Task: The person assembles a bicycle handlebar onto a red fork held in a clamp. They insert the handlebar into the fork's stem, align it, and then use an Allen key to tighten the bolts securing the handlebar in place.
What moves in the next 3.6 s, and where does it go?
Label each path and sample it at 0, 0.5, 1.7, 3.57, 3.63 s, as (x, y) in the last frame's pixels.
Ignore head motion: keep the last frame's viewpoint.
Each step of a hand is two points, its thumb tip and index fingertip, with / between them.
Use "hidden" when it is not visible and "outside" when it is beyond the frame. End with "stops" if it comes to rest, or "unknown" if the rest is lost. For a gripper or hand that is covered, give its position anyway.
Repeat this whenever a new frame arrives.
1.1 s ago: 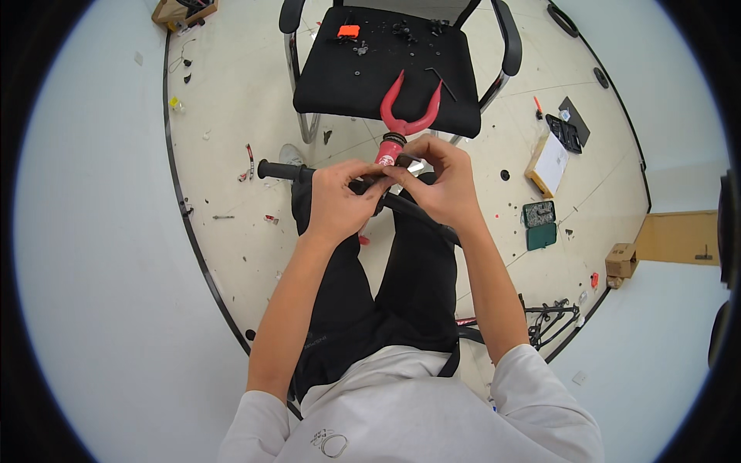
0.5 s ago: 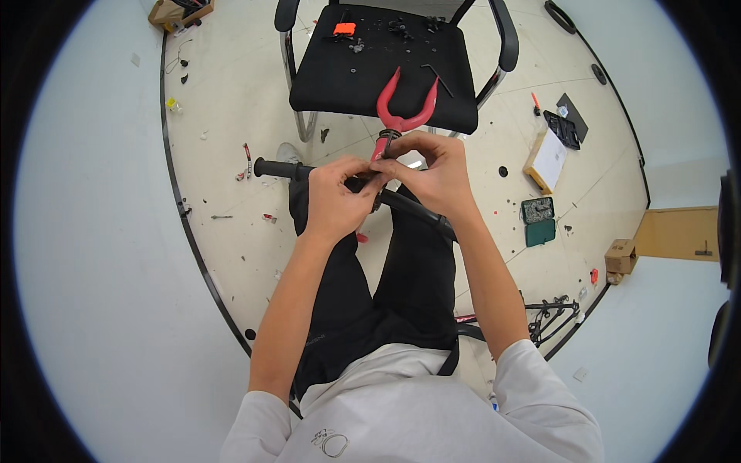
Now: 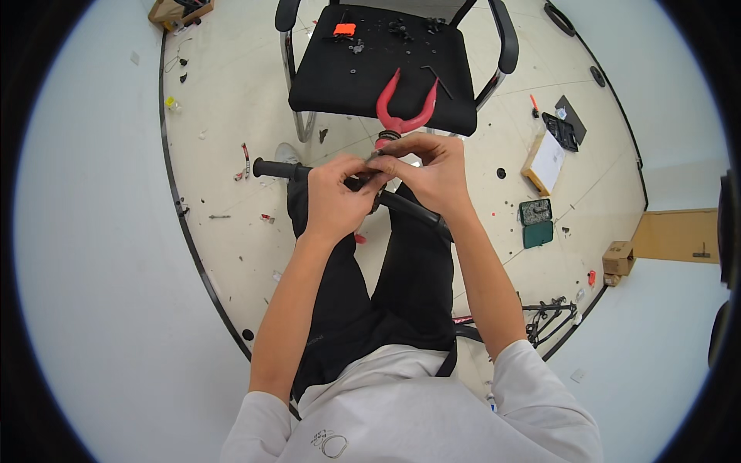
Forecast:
black bicycle handlebar: (365, 188) (366, 188) (366, 189) (343, 188) (342, 186)
small dark metal stem clamp piece: (375, 157) (391, 144) (382, 156) hidden hidden
left hand: (382, 176)/(380, 166) (378, 170)/(381, 161) (381, 176)/(385, 166) (333, 201)/(326, 188) (333, 197)/(323, 181)
right hand: (385, 159)/(381, 149) (388, 155)/(382, 143) (382, 163)/(383, 150) (395, 180)/(375, 178) (393, 179)/(372, 178)

